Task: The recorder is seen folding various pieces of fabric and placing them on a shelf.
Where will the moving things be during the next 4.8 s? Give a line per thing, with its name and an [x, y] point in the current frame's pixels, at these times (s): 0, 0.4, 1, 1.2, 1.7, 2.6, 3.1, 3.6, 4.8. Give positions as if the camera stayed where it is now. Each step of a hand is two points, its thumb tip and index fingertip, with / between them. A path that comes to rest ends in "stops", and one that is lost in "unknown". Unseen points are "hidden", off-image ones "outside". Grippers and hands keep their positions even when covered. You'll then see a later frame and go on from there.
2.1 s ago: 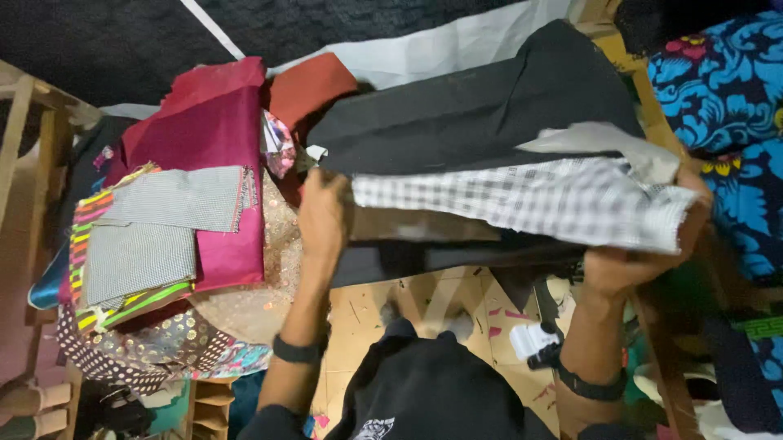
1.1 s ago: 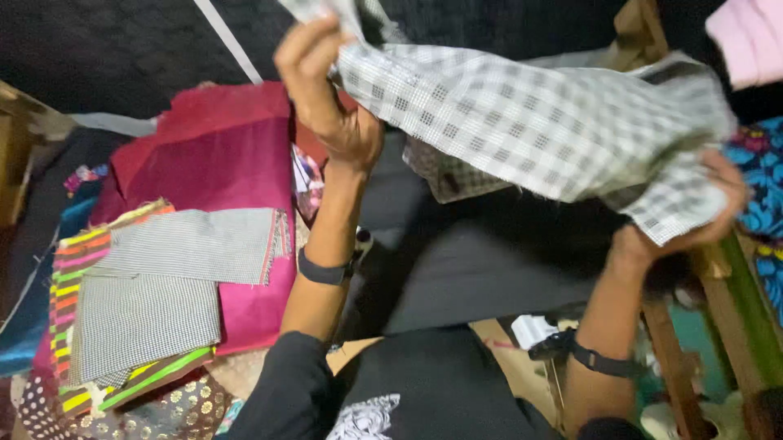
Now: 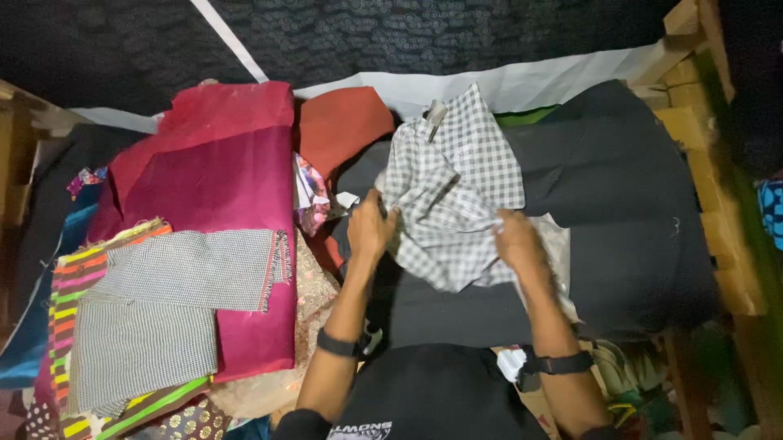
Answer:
grey and white checkered garment: [453, 202] [507, 214] [509, 218] [508, 223] [503, 207] [472, 223] [501, 217] [469, 214] [448, 196]
left hand: [397, 211]/[381, 203] [429, 269]/[421, 256] [449, 242]/[462, 226] [445, 258]/[445, 237] [408, 214]/[416, 194] [459, 290]/[463, 251] [393, 196]/[387, 183] [395, 207]/[384, 195] [349, 273]/[351, 262]
right hand: [499, 226]/[503, 210] [561, 219]/[589, 173] [477, 277]/[479, 267] [493, 290]/[507, 249] [572, 225]/[572, 198] [473, 270]/[475, 234] [606, 219]/[607, 213] [550, 206]/[529, 203] [558, 214]/[564, 195]

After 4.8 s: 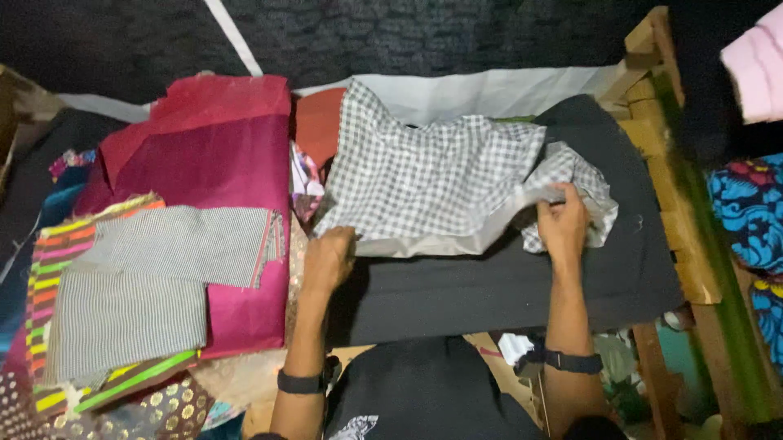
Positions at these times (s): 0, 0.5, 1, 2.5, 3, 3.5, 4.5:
grey and white checkered garment: [447, 181] [460, 199] [464, 198] [513, 230] [514, 227] [520, 238] [558, 270]
left hand: [348, 252]/[351, 241] [403, 284]/[401, 238] [458, 303]/[477, 263] [411, 302]/[423, 270] [448, 329]/[459, 316] [387, 329]/[392, 315] [507, 362]/[501, 319]
right hand: [548, 202]/[553, 186] [547, 285]/[548, 263] [573, 286]/[573, 244] [517, 300]/[523, 268] [537, 311]/[542, 305] [493, 367]/[475, 312] [508, 338]/[494, 303]

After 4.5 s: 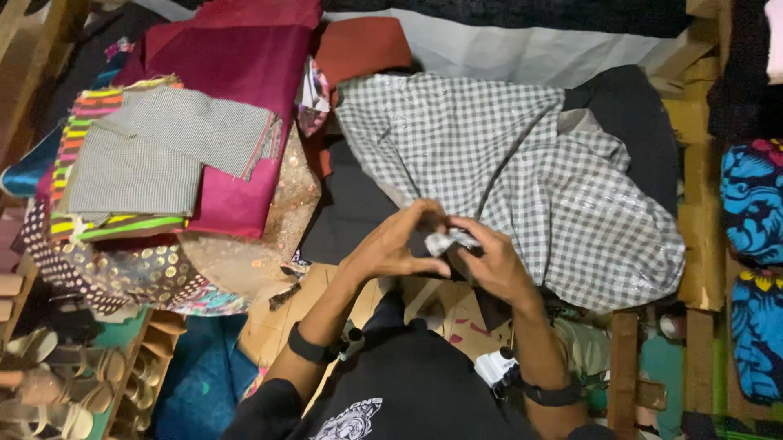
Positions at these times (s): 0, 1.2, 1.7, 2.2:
grey and white checkered garment: [514, 183] [467, 139] [447, 134] [496, 133]
left hand: [444, 259]/[446, 216] [356, 214]/[353, 203] [351, 160]/[343, 143] [376, 137]/[407, 81]
right hand: [458, 249]/[451, 213] [345, 101]/[350, 97] [371, 186]/[360, 155] [471, 166]/[459, 166]

